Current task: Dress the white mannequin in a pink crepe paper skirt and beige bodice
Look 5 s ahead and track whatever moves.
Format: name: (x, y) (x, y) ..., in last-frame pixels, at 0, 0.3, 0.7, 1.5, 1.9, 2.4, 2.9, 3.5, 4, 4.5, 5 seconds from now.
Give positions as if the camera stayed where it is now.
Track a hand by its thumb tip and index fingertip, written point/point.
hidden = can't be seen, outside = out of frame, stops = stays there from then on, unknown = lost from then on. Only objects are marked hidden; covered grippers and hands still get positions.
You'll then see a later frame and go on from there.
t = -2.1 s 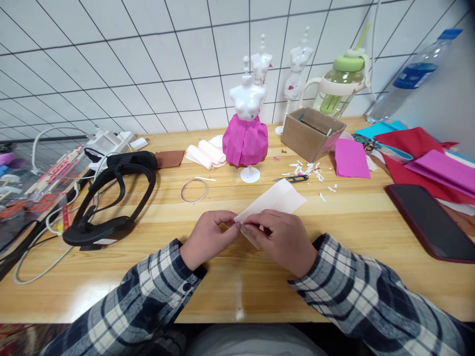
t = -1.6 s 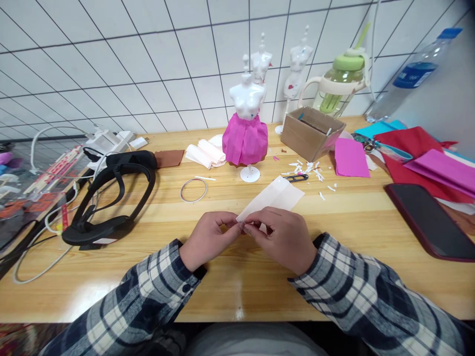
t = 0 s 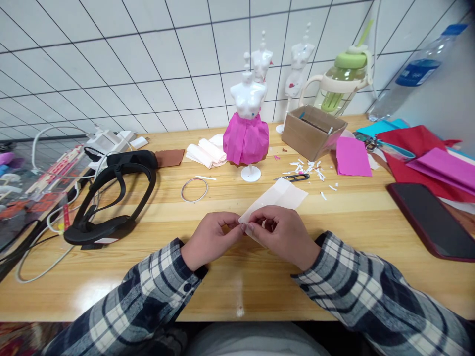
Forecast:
beige crepe paper strip: (274, 199) (275, 200) (276, 200) (274, 203) (275, 202) (272, 199) (272, 199) (273, 201) (274, 200) (273, 200) (263, 213)
left hand: (247, 226)/(247, 234) (246, 228)/(246, 237) (248, 228)/(248, 236) (244, 224)/(241, 234) (244, 226)/(245, 235) (248, 227)/(248, 235) (251, 229)/(249, 236) (247, 226)/(244, 235) (249, 228)/(247, 237) (247, 226)/(243, 235) (230, 218)/(225, 224)
right hand: (248, 225)/(248, 226) (248, 227)/(248, 230) (250, 226)/(250, 229) (247, 226)/(242, 224) (248, 226)/(243, 224) (250, 227)/(248, 226) (249, 227)/(247, 228) (248, 225)/(245, 225) (250, 228)/(248, 227) (258, 221)/(258, 222) (312, 170)/(306, 165)

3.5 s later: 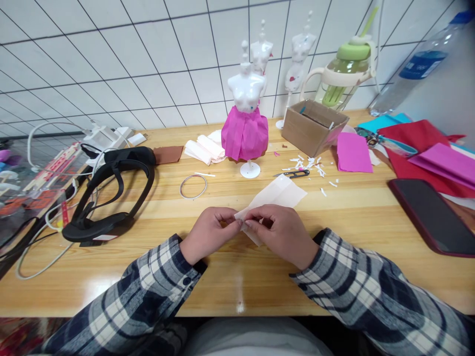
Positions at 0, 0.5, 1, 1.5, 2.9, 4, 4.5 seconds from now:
beige crepe paper strip: (272, 197) (273, 196) (272, 197) (262, 209) (248, 207) (247, 211) (249, 211)
left hand: (245, 222)/(243, 232) (248, 225)/(245, 233) (246, 222)/(242, 231) (229, 215)/(224, 221) (218, 211)/(219, 184) (216, 204)/(216, 203) (211, 205)/(215, 205)
right hand: (247, 222)/(244, 221) (249, 224)/(247, 224) (257, 218)/(256, 218) (312, 166)/(305, 161) (281, 201)/(280, 200) (280, 204)/(279, 202) (285, 207)/(279, 207)

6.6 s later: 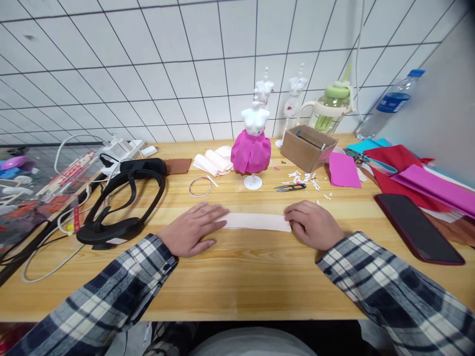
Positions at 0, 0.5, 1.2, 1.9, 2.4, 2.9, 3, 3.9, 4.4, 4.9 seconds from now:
beige crepe paper strip: (252, 221) (262, 210) (252, 215) (252, 217) (238, 211) (234, 229) (232, 234) (288, 174) (270, 181) (268, 174)
white mannequin with pink skirt: (252, 141) (252, 141) (252, 141) (252, 141) (252, 141) (252, 141) (252, 141) (251, 144) (240, 169) (242, 182)
left hand: (212, 241)/(228, 224) (220, 243)/(236, 222) (223, 250)/(237, 217) (247, 248)/(243, 213) (216, 240)/(213, 210) (230, 243)/(230, 213) (229, 241)/(228, 210) (261, 127)/(257, 100) (274, 120)/(271, 120) (263, 122)/(266, 138)
right hand: (294, 221)/(284, 219) (230, 242)/(229, 212) (274, 224)/(271, 203) (275, 226)/(270, 204) (274, 223)/(269, 202) (235, 230)/(238, 223) (236, 234)/(239, 229) (294, 153)/(284, 159) (280, 171)/(279, 172) (257, 167)/(263, 175)

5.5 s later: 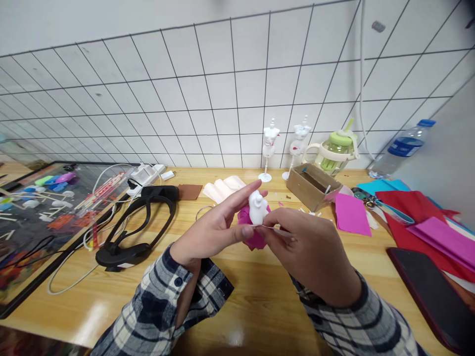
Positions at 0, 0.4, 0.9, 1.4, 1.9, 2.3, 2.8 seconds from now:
beige crepe paper strip: (273, 230) (263, 233) (260, 250) (257, 261) (252, 267) (251, 273) (248, 263)
white mannequin with pink skirt: (256, 223) (248, 246) (242, 269) (244, 279) (241, 282) (238, 282) (234, 277)
left hand: (260, 235)/(262, 183) (258, 231)/(259, 186) (241, 244)/(259, 197) (227, 255)/(255, 224) (237, 230)/(253, 216) (244, 241)/(254, 224) (232, 242)/(240, 237)
right hand: (260, 227)/(268, 233) (261, 230)/(267, 233) (264, 236)/(269, 244) (265, 247)/(264, 241) (261, 245)/(253, 229) (258, 256)/(246, 247) (259, 248)/(253, 250)

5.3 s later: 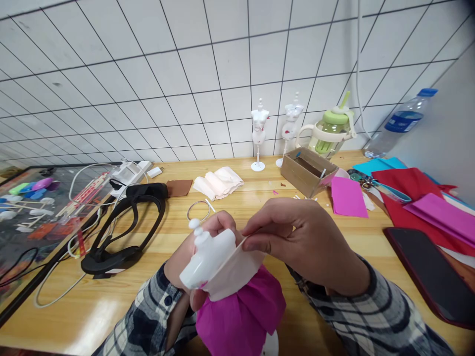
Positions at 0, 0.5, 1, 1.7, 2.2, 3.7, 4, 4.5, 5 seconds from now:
beige crepe paper strip: (235, 273) (235, 286) (237, 259) (241, 241) (237, 239) (236, 234) (237, 232) (227, 229) (227, 236)
white mannequin with pink skirt: hidden hidden hidden (231, 253) (226, 247) (241, 253) (240, 254) (232, 240) (233, 246)
right hand: (240, 245)/(242, 238) (239, 250)/(242, 245) (247, 236)/(242, 226) (240, 241)/(248, 232) (245, 231)/(235, 232) (244, 224)/(238, 204) (242, 221)/(236, 210) (230, 224)/(241, 224) (232, 224)/(240, 218)

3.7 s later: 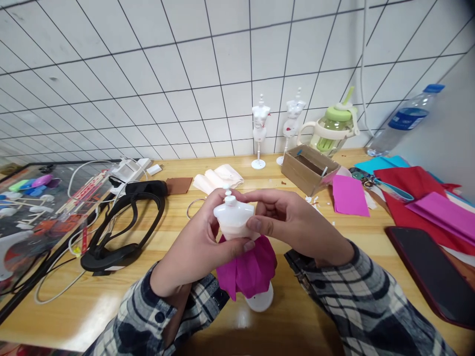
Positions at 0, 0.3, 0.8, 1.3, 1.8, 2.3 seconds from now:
beige crepe paper strip: (237, 231) (237, 230) (228, 226) (228, 233) (208, 235) (190, 233)
white mannequin with pink skirt: (242, 251) (241, 252) (233, 238) (234, 244) (215, 252) (202, 215)
left hand: (255, 243)/(244, 202) (253, 241)/(242, 191) (231, 208)/(223, 196) (239, 212)/(227, 199) (224, 217)/(216, 207) (195, 233)/(145, 267)
right hand: (245, 222)/(238, 201) (243, 218)/(236, 207) (231, 222)/(242, 222) (233, 222)/(240, 215) (258, 199)/(255, 194) (260, 199)/(256, 196)

